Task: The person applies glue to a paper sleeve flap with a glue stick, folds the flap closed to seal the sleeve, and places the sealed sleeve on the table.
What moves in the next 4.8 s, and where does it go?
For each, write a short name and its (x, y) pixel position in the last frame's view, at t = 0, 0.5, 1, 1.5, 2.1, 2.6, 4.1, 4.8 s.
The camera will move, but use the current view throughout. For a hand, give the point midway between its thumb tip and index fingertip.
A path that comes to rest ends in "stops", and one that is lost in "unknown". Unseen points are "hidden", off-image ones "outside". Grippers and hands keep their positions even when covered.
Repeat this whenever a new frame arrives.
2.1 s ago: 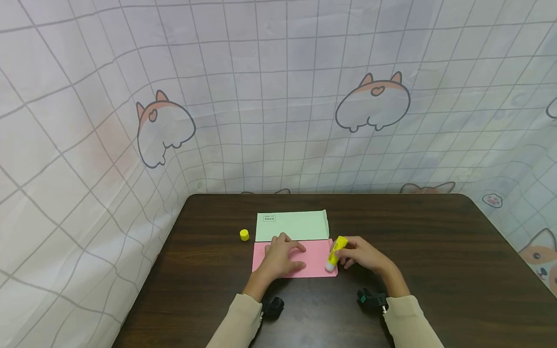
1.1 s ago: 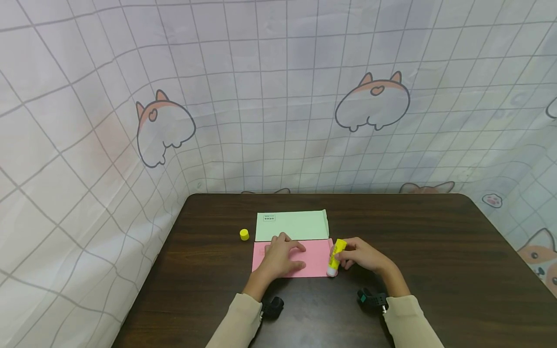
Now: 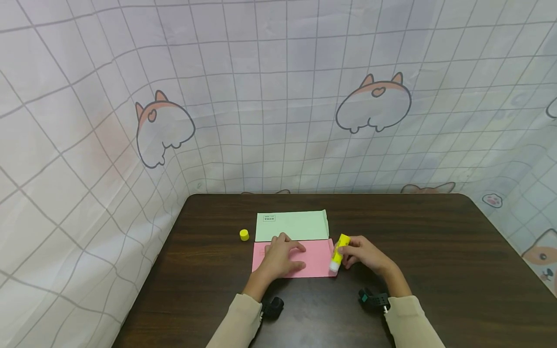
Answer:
yellow glue stick: (339, 252) (350, 231) (359, 228) stops
left hand: (304, 255) (304, 255) (304, 254) (313, 252) (327, 251) (335, 251) (328, 252) (327, 251)
right hand: (335, 248) (346, 228) (356, 223) stops

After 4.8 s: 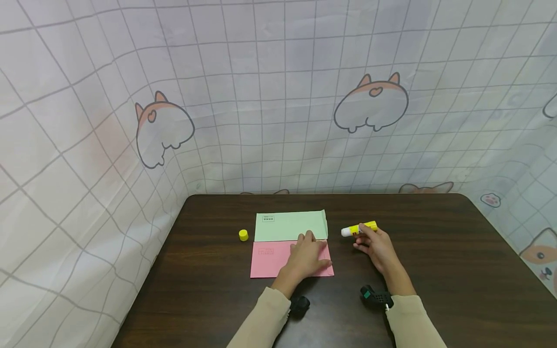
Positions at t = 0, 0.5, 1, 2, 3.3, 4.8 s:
yellow glue stick: (359, 229) (358, 229) (359, 229) (358, 229) (356, 227) (332, 206)
left hand: (326, 251) (326, 255) (327, 258) (328, 256) (327, 256) (301, 224)
right hand: (355, 223) (355, 223) (355, 223) (355, 224) (353, 220) (329, 202)

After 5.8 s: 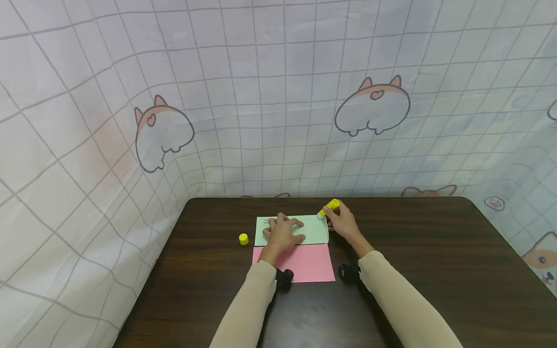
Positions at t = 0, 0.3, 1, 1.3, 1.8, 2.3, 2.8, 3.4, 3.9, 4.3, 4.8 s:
yellow glue stick: (329, 208) (329, 209) (330, 215) (330, 217) (330, 219) (329, 224) (330, 226) (330, 225) (330, 221) (330, 218) (329, 215)
right hand: (324, 206) (324, 206) (325, 211) (325, 212) (325, 215) (324, 219) (324, 221) (323, 220) (324, 217) stops

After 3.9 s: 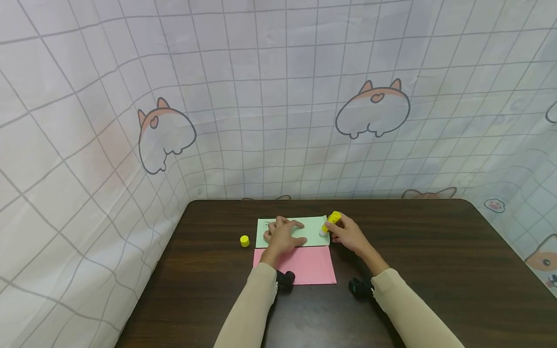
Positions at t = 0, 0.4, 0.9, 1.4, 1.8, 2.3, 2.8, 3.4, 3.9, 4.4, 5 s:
yellow glue stick: (331, 222) (331, 220) (329, 217) (329, 214) (329, 212) (329, 211) (329, 211) (330, 214) (331, 215) stops

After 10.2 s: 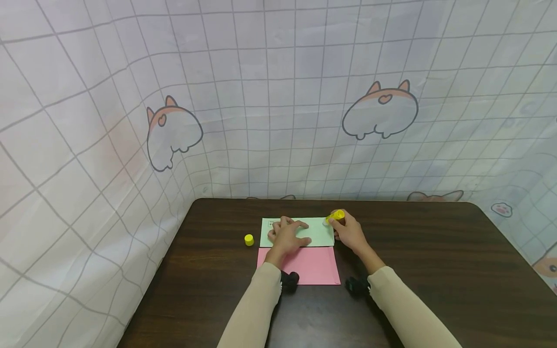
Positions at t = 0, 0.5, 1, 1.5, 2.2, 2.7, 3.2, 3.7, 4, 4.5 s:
yellow glue stick: (335, 217) (336, 222) (336, 226) (338, 229) (339, 232) (341, 232) (341, 233) (345, 231) (347, 230) (354, 228)
right hand: (328, 215) (330, 220) (332, 224) (334, 225) (334, 227) (335, 228) (335, 228) (340, 224) (344, 223) (352, 221)

